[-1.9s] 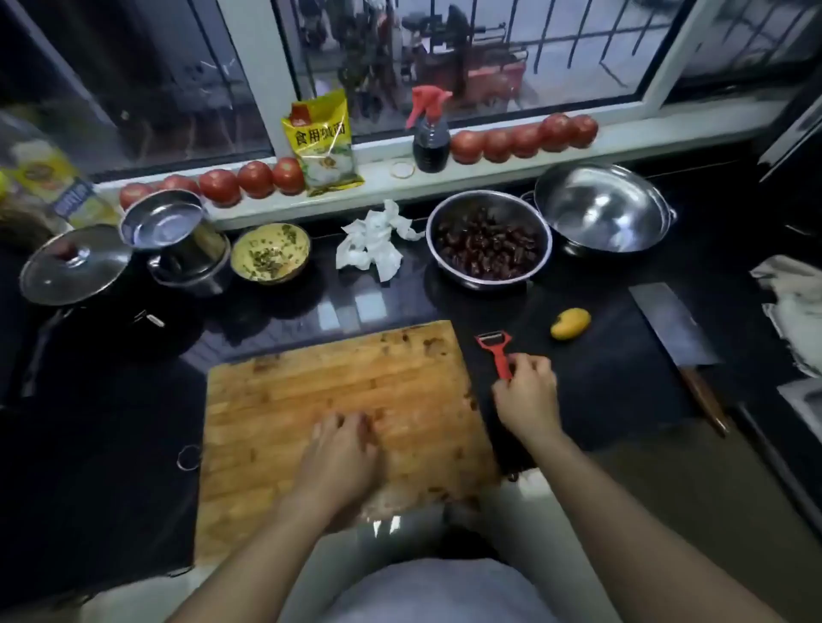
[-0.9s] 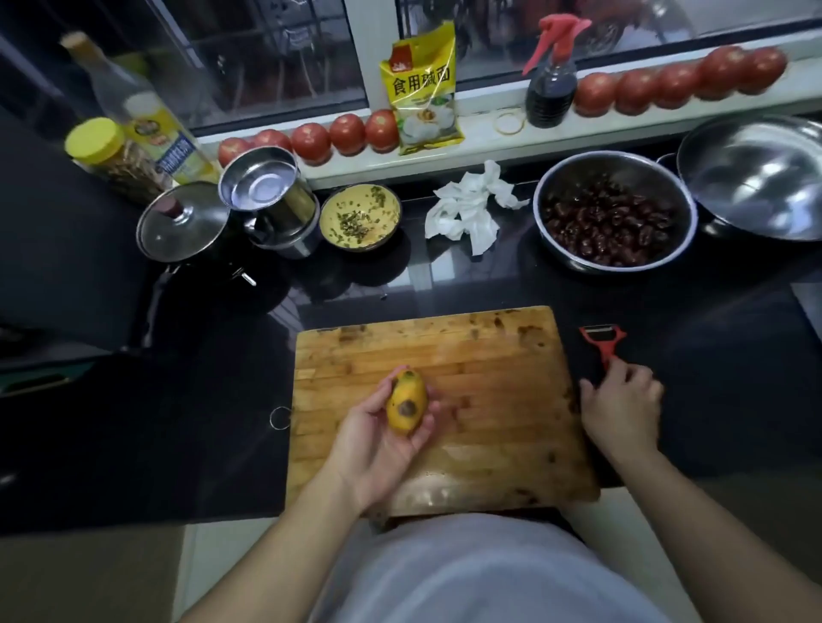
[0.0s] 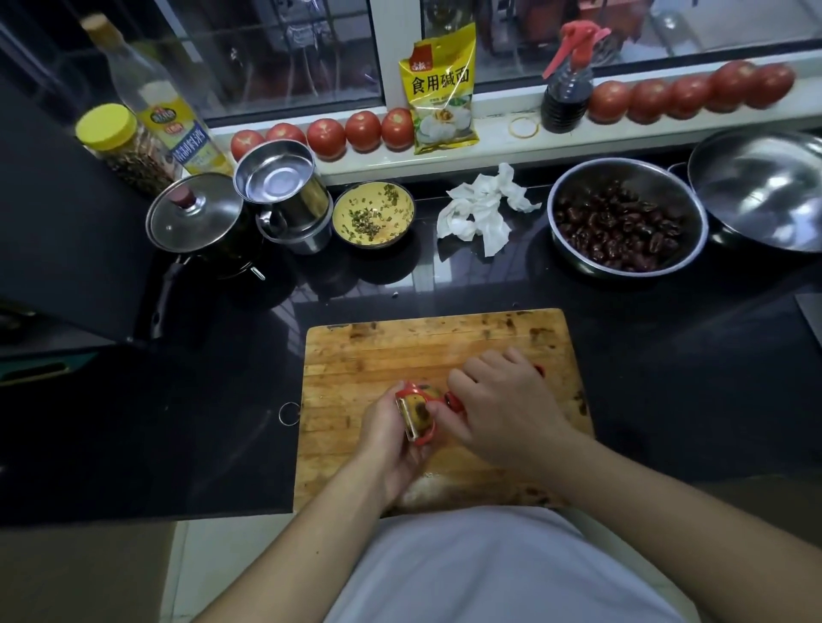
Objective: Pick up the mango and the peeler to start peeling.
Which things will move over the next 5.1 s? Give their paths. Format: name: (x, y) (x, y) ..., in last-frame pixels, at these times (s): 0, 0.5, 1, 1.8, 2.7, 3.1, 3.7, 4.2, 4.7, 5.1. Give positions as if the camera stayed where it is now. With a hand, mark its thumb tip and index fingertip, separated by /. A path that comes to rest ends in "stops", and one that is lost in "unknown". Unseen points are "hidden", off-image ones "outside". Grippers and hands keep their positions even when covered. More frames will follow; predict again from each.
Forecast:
red vegetable peeler: (451, 402) (450, 404) (503, 380) (449, 403) (506, 367) (451, 401) (515, 361) (472, 394) (485, 379) (493, 375)
left hand: (410, 385)/(440, 390) (402, 384)/(426, 395) (405, 389)/(428, 393) (420, 384)/(446, 395) (414, 392)/(439, 392) (422, 384)/(446, 398) (422, 384)/(450, 392) (436, 414)/(444, 382) (449, 440)/(435, 396) (446, 452)/(449, 405)
right hand: (433, 396)/(467, 400) (430, 398)/(471, 400) (479, 374)/(515, 380) (442, 388)/(463, 398) (493, 353)/(506, 378) (444, 386)/(465, 399) (504, 347)/(518, 364) (431, 409)/(426, 393) (448, 397)/(447, 395) (460, 391)/(459, 393)

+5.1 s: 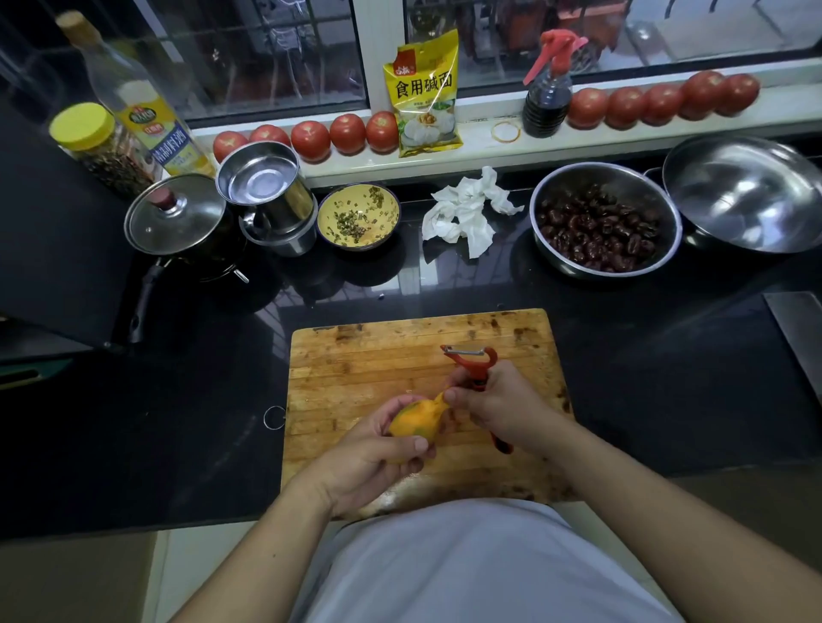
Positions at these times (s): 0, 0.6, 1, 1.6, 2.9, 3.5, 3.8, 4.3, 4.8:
small yellow mango: (416, 420) (401, 411) (405, 412) (411, 415) (402, 391) (404, 391) (399, 384) (367, 367) (394, 385)
red vegetable peeler: (478, 374) (497, 368) (455, 400) (475, 378) (445, 389) (438, 383) (445, 394) (514, 401) (516, 375)
left hand: (432, 451)/(436, 405) (415, 430)/(411, 387) (429, 447)/(425, 387) (433, 458)/(437, 395) (444, 405)/(403, 362) (389, 362)/(406, 356) (381, 359)/(396, 352) (334, 347)/(363, 336) (379, 372)/(387, 350)
right hand: (446, 391)/(445, 392) (490, 381)/(480, 365) (463, 394)/(459, 395) (477, 376)/(482, 374) (456, 394)/(451, 397) (453, 389)/(449, 388) (465, 393)/(458, 393) (529, 411)/(520, 386) (517, 394)/(512, 355)

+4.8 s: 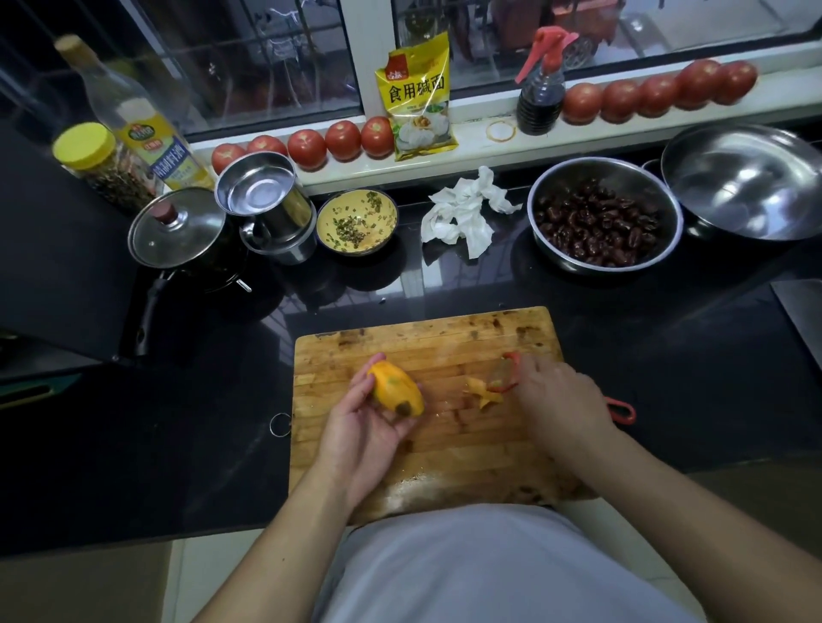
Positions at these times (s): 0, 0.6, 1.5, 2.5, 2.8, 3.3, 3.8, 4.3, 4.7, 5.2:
small yellow mango: (396, 388) (398, 373) (380, 377) (399, 398) (404, 394) (403, 394) (399, 393) (403, 393) (408, 393) (420, 391)
red vegetable peeler: (518, 374) (428, 382) (519, 387) (472, 382) (440, 389) (479, 393) (513, 372) (471, 391) (500, 380) (447, 393)
left hand: (380, 376)/(387, 353) (396, 369)/(400, 346) (356, 366)/(365, 349) (409, 425)/(401, 374) (425, 420)/(409, 376) (420, 420)/(404, 375) (405, 422)/(398, 371) (410, 422)/(402, 371) (422, 407)/(419, 363) (438, 415)/(433, 367)
right hand: (520, 393)/(513, 354) (422, 389)/(432, 339) (538, 413)/(524, 379) (471, 391)/(464, 369) (441, 394)/(432, 368) (476, 391)/(463, 364) (510, 379)/(504, 363) (470, 393)/(455, 365) (493, 383)/(488, 363) (447, 399)/(431, 367)

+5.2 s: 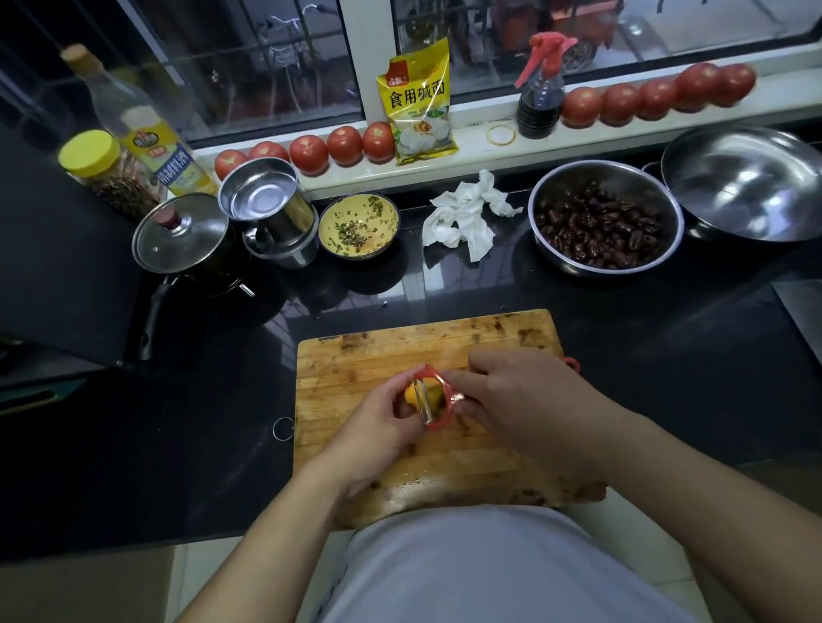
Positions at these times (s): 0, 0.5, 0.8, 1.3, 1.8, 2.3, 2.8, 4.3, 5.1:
small yellow mango: (423, 394) (448, 391) (428, 384) (414, 376) (407, 378) (406, 379) (419, 387) (406, 391) (399, 391)
red vegetable peeler: (450, 396) (462, 366) (479, 374) (430, 377) (421, 375) (422, 374) (448, 377) (467, 371) (534, 387)
left hand: (441, 418)/(435, 370) (459, 421)/(454, 385) (445, 404)/(430, 363) (447, 389)/(424, 352) (433, 383)/(414, 351) (434, 383)/(413, 377) (452, 395)/(432, 361) (439, 403)/(426, 364) (424, 407)/(410, 362)
right hand: (450, 403)/(434, 370) (461, 373)/(450, 367) (473, 378)/(472, 365) (426, 378)/(427, 350) (418, 380)/(417, 344) (420, 378)/(416, 343) (451, 383)/(444, 349) (469, 375)/(451, 342) (545, 393)/(539, 395)

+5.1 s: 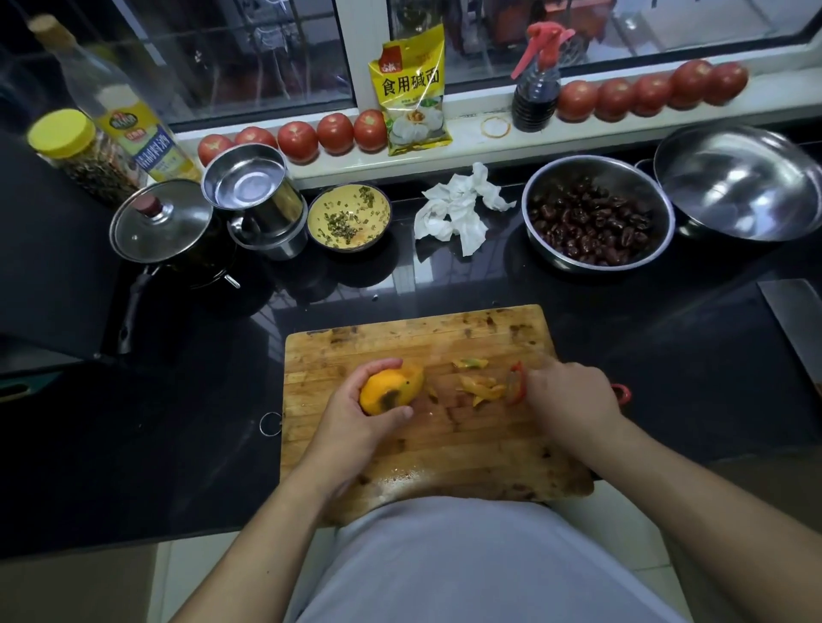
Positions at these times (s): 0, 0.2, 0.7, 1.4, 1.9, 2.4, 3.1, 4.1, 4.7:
small yellow mango: (390, 388) (394, 397) (394, 386) (395, 395) (399, 404) (385, 391) (398, 398) (401, 383) (404, 382)
red vegetable peeler: (525, 384) (484, 379) (413, 380) (464, 374) (442, 388) (517, 387) (469, 370) (453, 363) (426, 370)
left hand: (416, 405)/(402, 359) (415, 418)/(406, 368) (427, 399)/(416, 367) (404, 417)/(410, 366) (432, 417)/(419, 371) (412, 404)/(397, 362) (420, 425)/(417, 377) (396, 371)/(409, 364) (403, 359)/(424, 358)
right hand: (536, 389)/(531, 392) (484, 385)/(468, 358) (413, 385)/(409, 362) (463, 386)/(452, 365) (450, 396)/(442, 372) (513, 391)/(511, 372) (435, 384)/(433, 395) (456, 376)/(446, 330) (435, 386)/(424, 333)

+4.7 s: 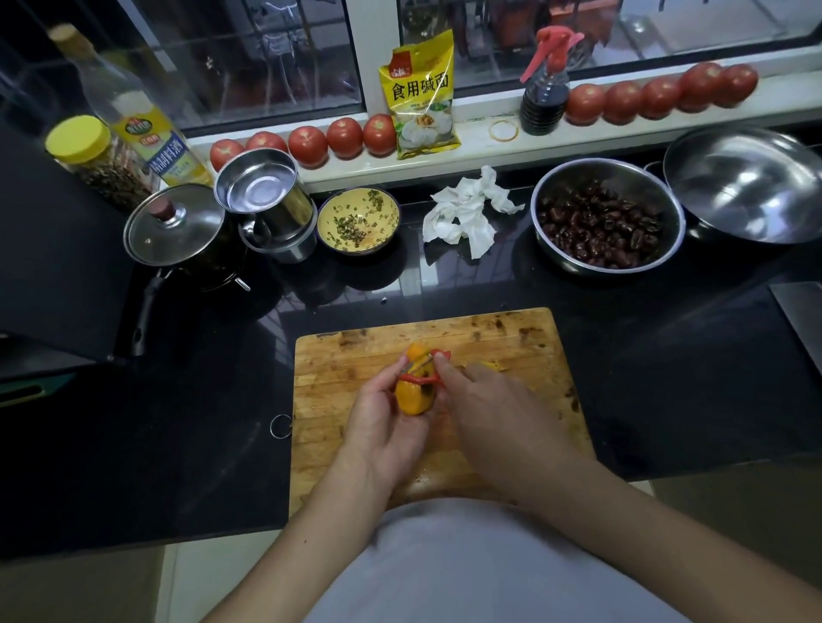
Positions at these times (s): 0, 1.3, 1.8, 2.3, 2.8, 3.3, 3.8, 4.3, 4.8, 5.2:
small yellow mango: (415, 384) (401, 375) (411, 383) (401, 381) (394, 403) (408, 403) (418, 402) (418, 408) (405, 410) (415, 413)
red vegetable peeler: (438, 372) (442, 415) (439, 390) (475, 382) (511, 388) (433, 398) (440, 398) (468, 388) (509, 360) (481, 386)
left hand: (415, 361)/(434, 360) (410, 340)/(416, 347) (413, 342)/(435, 351) (405, 338)/(417, 348) (391, 370)/(412, 384) (409, 369)/(435, 386) (430, 372)/(442, 391) (430, 379)/(443, 399) (413, 382)/(442, 394) (425, 379)/(452, 385)
right hand: (447, 388)/(436, 336) (447, 419)/(432, 374) (480, 408)/(432, 371) (507, 404)/(459, 366) (517, 396)/(499, 363) (438, 406)/(426, 379) (449, 400)/(436, 373) (476, 391)/(461, 364) (513, 372)/(506, 349) (447, 392)/(450, 407)

